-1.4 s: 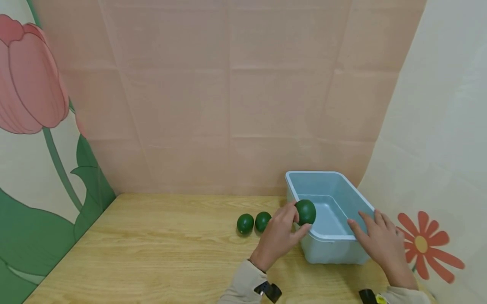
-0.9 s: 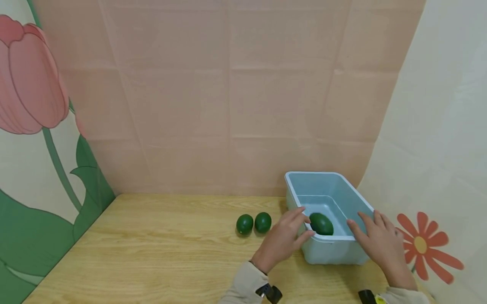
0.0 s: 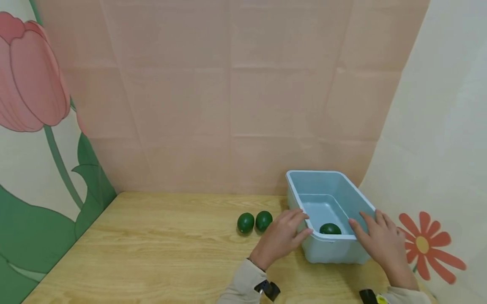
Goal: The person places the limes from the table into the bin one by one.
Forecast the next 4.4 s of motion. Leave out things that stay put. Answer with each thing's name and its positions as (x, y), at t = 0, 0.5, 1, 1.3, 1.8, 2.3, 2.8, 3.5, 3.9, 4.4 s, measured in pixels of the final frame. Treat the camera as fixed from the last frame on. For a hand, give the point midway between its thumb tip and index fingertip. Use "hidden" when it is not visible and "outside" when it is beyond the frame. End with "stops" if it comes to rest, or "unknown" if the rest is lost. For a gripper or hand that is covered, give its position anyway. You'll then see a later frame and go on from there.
left hand: (320, 225) (318, 224) (312, 220) (309, 218) (306, 216) (303, 215) (300, 214) (297, 214) (296, 214) (294, 213)

